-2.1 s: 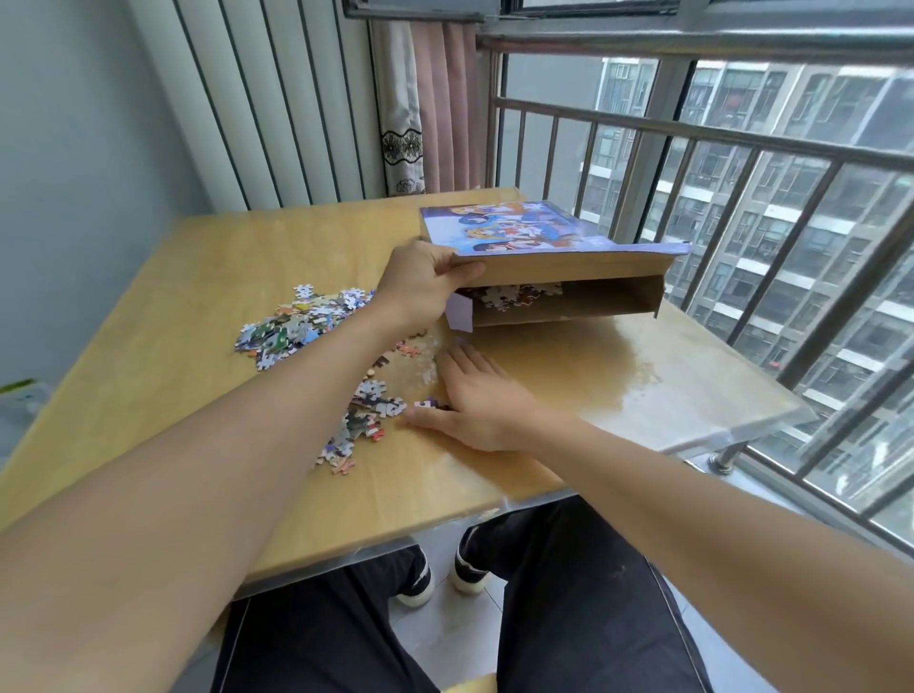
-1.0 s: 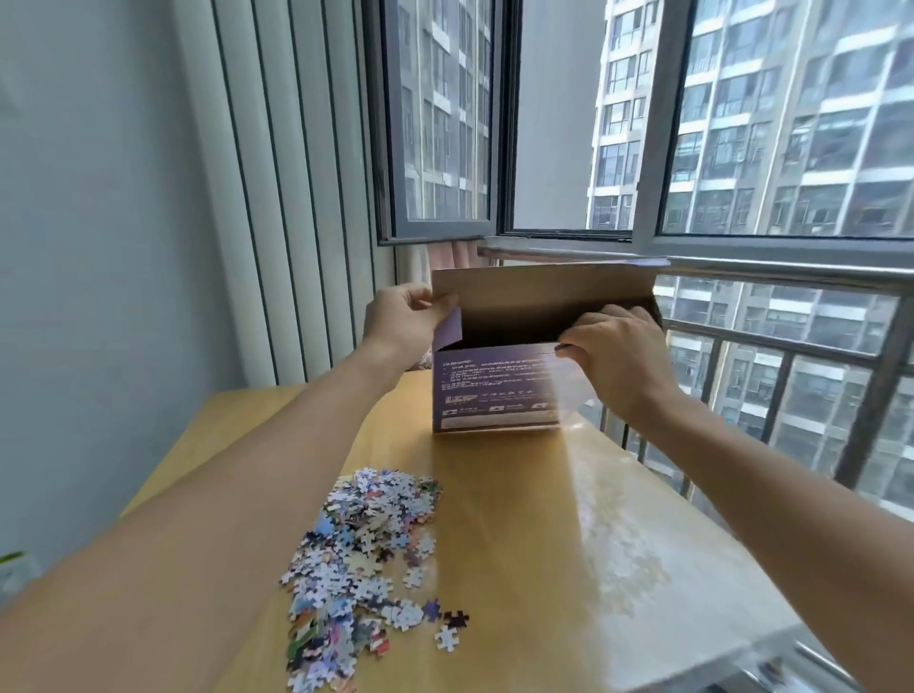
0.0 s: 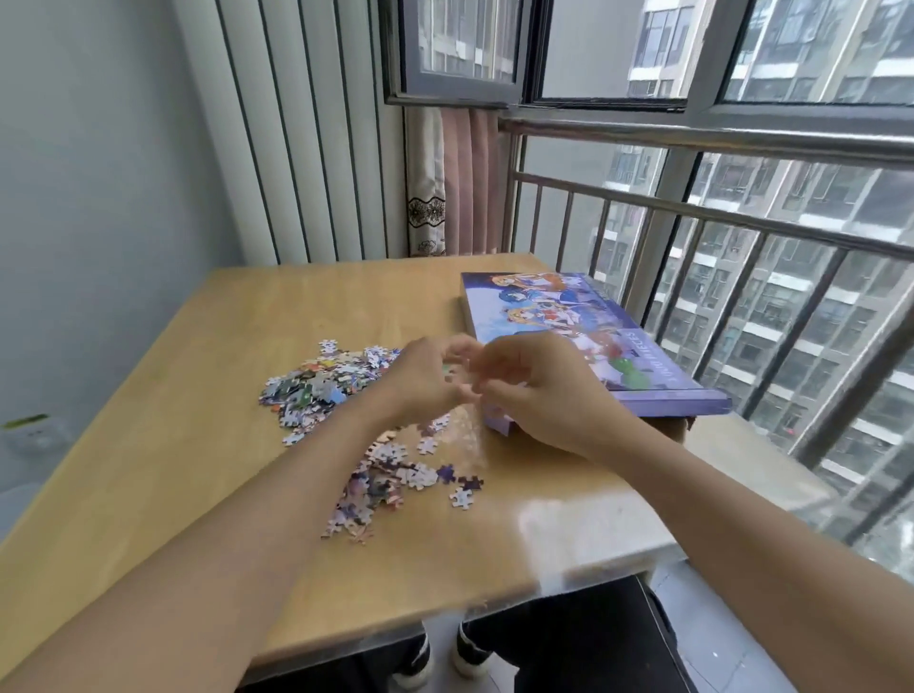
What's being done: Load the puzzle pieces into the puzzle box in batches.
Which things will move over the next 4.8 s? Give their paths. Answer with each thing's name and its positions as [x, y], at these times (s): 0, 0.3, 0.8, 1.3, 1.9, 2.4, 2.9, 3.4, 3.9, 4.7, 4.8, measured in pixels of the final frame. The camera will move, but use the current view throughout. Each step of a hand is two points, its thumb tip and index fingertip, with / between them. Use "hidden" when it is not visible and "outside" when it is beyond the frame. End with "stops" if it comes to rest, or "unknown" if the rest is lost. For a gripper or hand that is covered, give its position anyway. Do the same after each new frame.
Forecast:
purple jigsaw puzzle box: [578, 340] [578, 340] [578, 340] [578, 340] [578, 340] [578, 340] [578, 340] [578, 340] [578, 340] [593, 296] [584, 280]
pile of loose puzzle pieces: [364, 429] [364, 440] [358, 439] [357, 450] [357, 456] [364, 460] [371, 463] stops
handful of puzzle pieces: hidden hidden hidden hidden [354, 391] [363, 385] [372, 345] [386, 369] [434, 360] [502, 302] [510, 298]
left hand: [476, 394]/[490, 367] [320, 362]/[299, 357] [295, 361]/[306, 358] [281, 352]/[288, 343] [318, 370]/[334, 361] [330, 375]/[338, 373] [311, 355]/[320, 350] [338, 365]/[351, 345] [399, 399]/[397, 353] [473, 313]/[473, 333] [481, 275]/[489, 282]
right hand: [487, 389]/[470, 380] [384, 362]/[432, 359] [333, 324]/[357, 333] [290, 367]/[302, 368] [346, 425]/[354, 370] [367, 402]/[370, 373] [360, 364]/[373, 335] [384, 368]/[387, 375] [427, 346]/[422, 356] [507, 284]/[490, 293] [514, 282]/[495, 294]

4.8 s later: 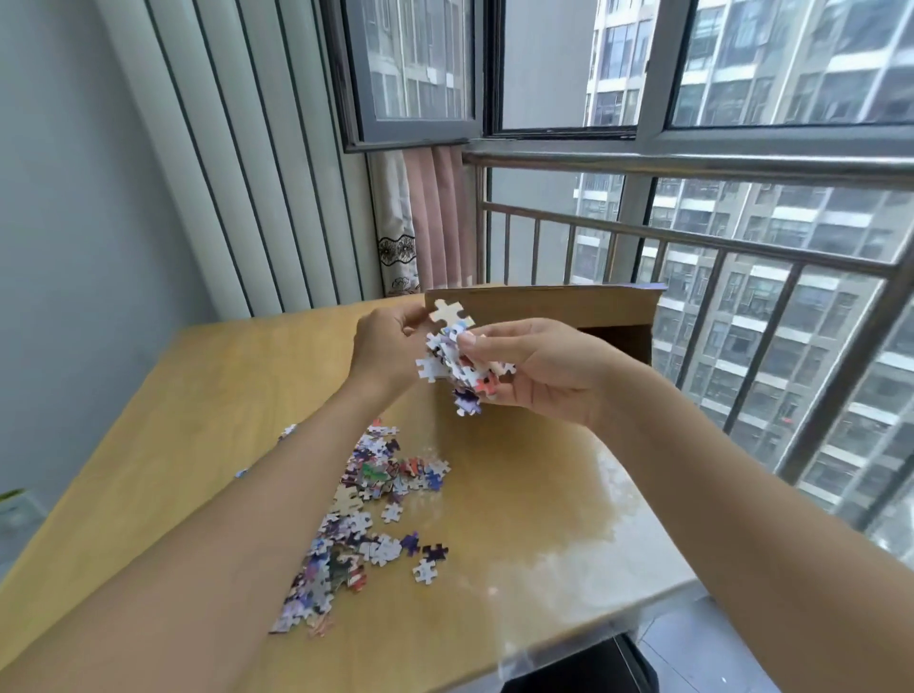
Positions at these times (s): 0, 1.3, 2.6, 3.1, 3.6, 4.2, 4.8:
purple jigsaw puzzle box: [550, 314] [522, 273] [492, 334] [492, 351] stops
pile of loose puzzle pieces: [357, 522] [357, 522] [357, 522] [344, 506] [331, 493] [338, 471] [339, 467]
left hand: [439, 327]/[445, 336] [418, 252]/[427, 262] [426, 355]/[427, 368] [363, 411]/[351, 392] [319, 588]/[298, 438] [336, 520]/[324, 419] [342, 511]/[315, 423]
right hand: [461, 346]/[447, 355] [527, 301]/[527, 304] [522, 393]/[513, 399] [389, 555]/[407, 432] [341, 559]/[344, 428] [339, 495]/[351, 442] [359, 472]/[352, 442]

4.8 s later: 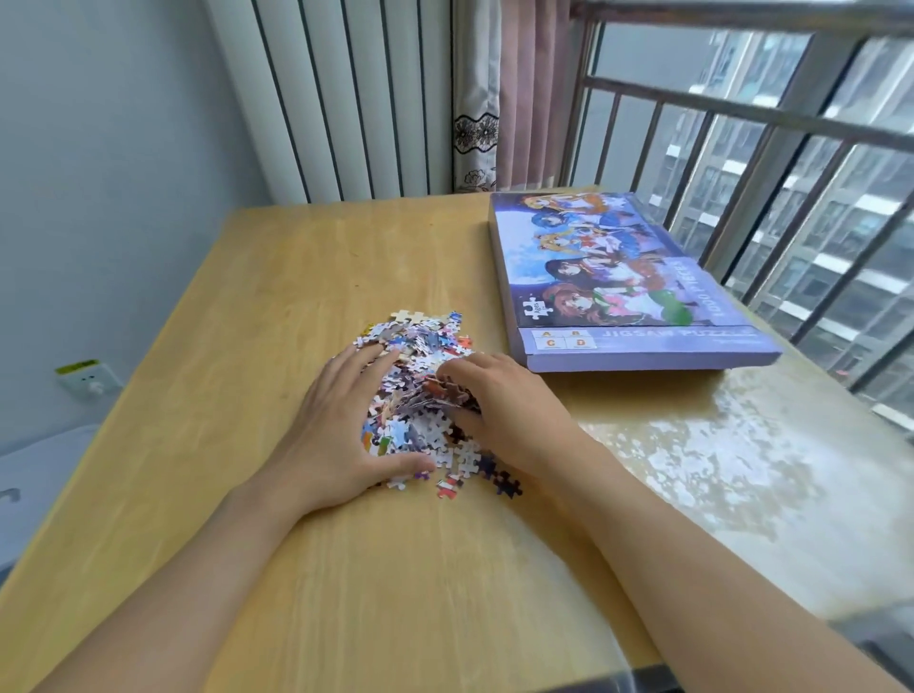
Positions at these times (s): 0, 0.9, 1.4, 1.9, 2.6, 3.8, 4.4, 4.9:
purple jigsaw puzzle box: [610, 279] [609, 277] [683, 239] [673, 207] [664, 162] [628, 277] [613, 290] [613, 290]
pile of loose puzzle pieces: [421, 400] [436, 415] [436, 415] [436, 415] [436, 415] [436, 415] [402, 399] [397, 408]
handful of puzzle pieces: [446, 391] [617, 423] [681, 284] [668, 234] hidden hidden hidden hidden
left hand: [434, 461]/[398, 346] [518, 367]/[551, 332] [597, 198]/[604, 209] [588, 152]/[576, 180] [563, 83]/[567, 99] [542, 333]/[548, 331] [335, 362]/[341, 348] [367, 390]/[356, 356]
right hand: [447, 410]/[439, 374] [597, 415]/[588, 408] [674, 267]/[657, 276] [685, 210]/[670, 204] [694, 220]/[671, 218] [514, 484]/[515, 416] [392, 473]/[423, 349] [387, 443]/[402, 345]

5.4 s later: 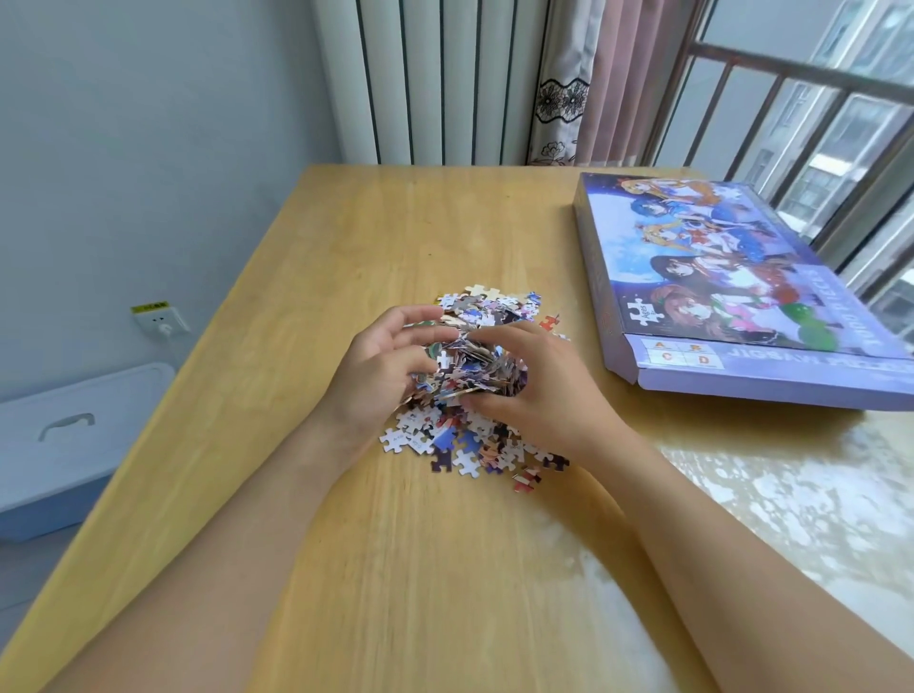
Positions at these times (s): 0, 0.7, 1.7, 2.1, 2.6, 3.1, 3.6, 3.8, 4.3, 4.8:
purple jigsaw puzzle box: [728, 286] [728, 286] [728, 286] [728, 286] [755, 276] [845, 234] [859, 192] [846, 161] [848, 75] [775, 250]
pile of loose puzzle pieces: [468, 414] [502, 403] stops
handful of puzzle pieces: [483, 369] [490, 358] [510, 329] [628, 402] [785, 430] [862, 276] hidden hidden hidden hidden
left hand: [432, 364]/[446, 316] [441, 353]/[441, 311] [430, 332]/[434, 318] [513, 361]/[528, 315] [678, 294]/[682, 288] [758, 157]/[762, 163] [772, 113]/[782, 123] [748, 69]/[747, 81] outside [716, 223]/[702, 212]
right hand: [461, 397]/[468, 331] [479, 372]/[480, 355] [496, 339]/[497, 331] [605, 410]/[597, 404] [774, 434]/[754, 427] [835, 271]/[835, 264] [859, 245]/[817, 215] [845, 234]/[837, 208] outside [830, 322]/[822, 341]

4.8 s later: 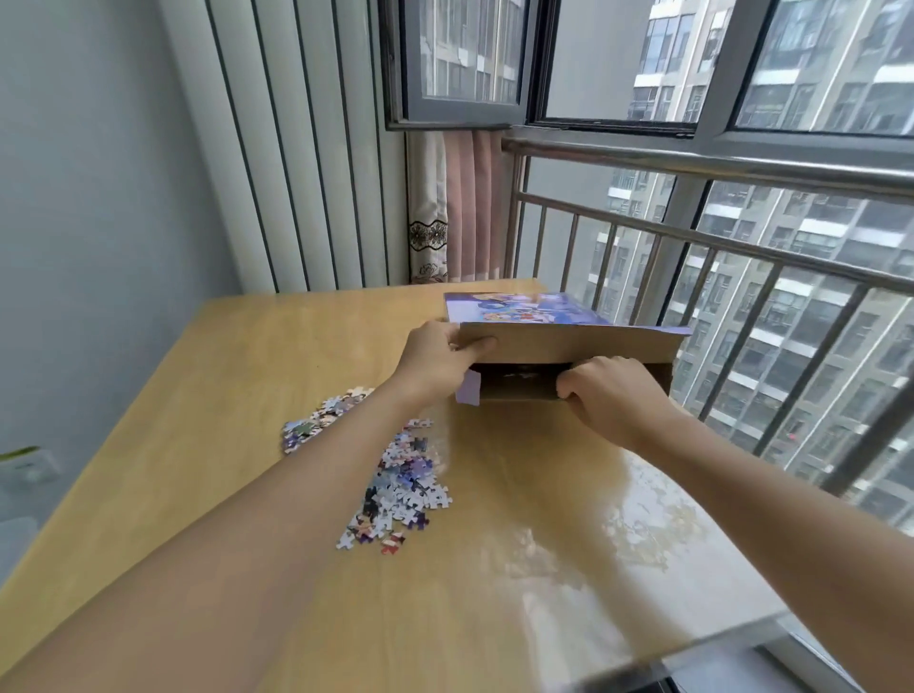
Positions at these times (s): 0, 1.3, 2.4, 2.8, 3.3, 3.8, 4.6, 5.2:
purple jigsaw puzzle box: [550, 347] [543, 379] stops
pile of loose puzzle pieces: [383, 474] [364, 497] [375, 502] stops
handful of puzzle pieces: hidden hidden [348, 420] [363, 413] [362, 427] [415, 471] [573, 462] [569, 473]
left hand: [493, 338]/[490, 330] [291, 412]/[314, 412] [294, 411]/[313, 420] [297, 414]/[312, 421] [296, 414]/[308, 421] [347, 427]/[361, 419] [497, 330]/[496, 358] [475, 406]/[481, 417]
right hand: [582, 392]/[580, 405] [326, 486]/[332, 415] [355, 428]/[369, 432] [361, 412]/[356, 413] [357, 405]/[348, 418] [420, 427]/[390, 462] [577, 448]/[559, 438] [574, 453]/[558, 458]

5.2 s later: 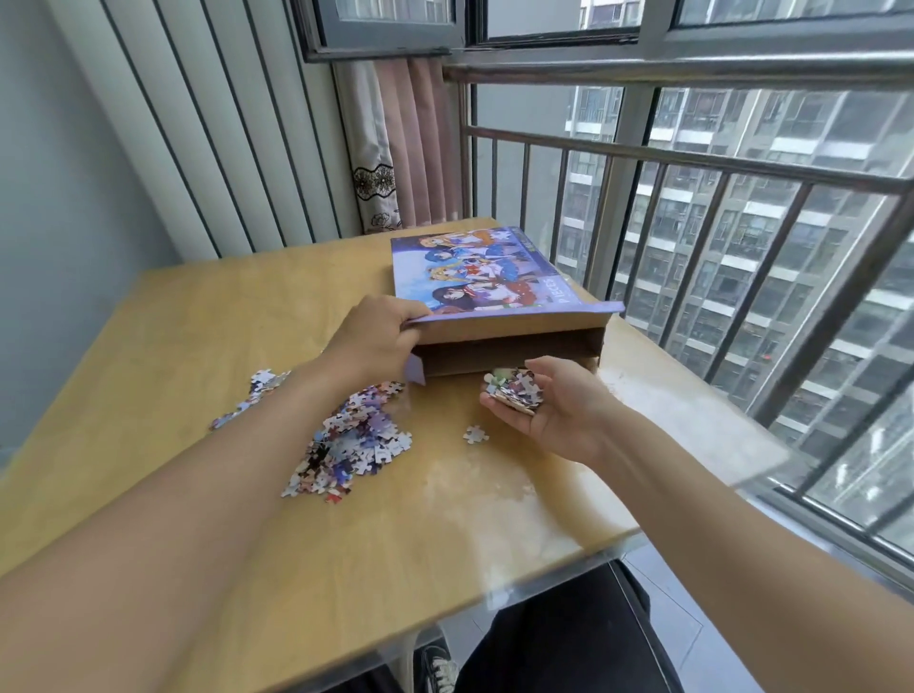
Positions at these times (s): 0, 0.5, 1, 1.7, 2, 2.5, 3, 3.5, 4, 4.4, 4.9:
purple jigsaw puzzle box: [493, 297] [515, 227] [520, 222] [524, 246] [500, 279] [501, 296] stops
pile of loose puzzle pieces: [343, 436] [343, 436] [343, 436] [343, 436] [343, 436] [343, 436] [325, 442] [344, 450] [326, 454] [335, 461] [336, 464]
handful of puzzle pieces: [513, 389] [530, 271] [524, 232] hidden hidden hidden hidden hidden hidden hidden hidden
left hand: [409, 332]/[419, 343] [437, 182]/[435, 208] [447, 175]/[444, 203] [445, 204]/[452, 220] [452, 295]/[455, 308] [415, 352]/[429, 330] [242, 352]/[242, 349] [267, 365]/[283, 354] [279, 386]/[275, 357] [309, 428]/[307, 376] [286, 390]/[305, 375]
right hand: [514, 367]/[503, 376] [533, 254]/[520, 259] [538, 203]/[517, 204] [519, 301]/[499, 306] [476, 434]/[489, 417] [433, 435]/[432, 418] [353, 346]/[348, 323] [317, 369]/[308, 380] [333, 480]/[318, 354] [335, 465]/[312, 400] [343, 422]/[317, 385]

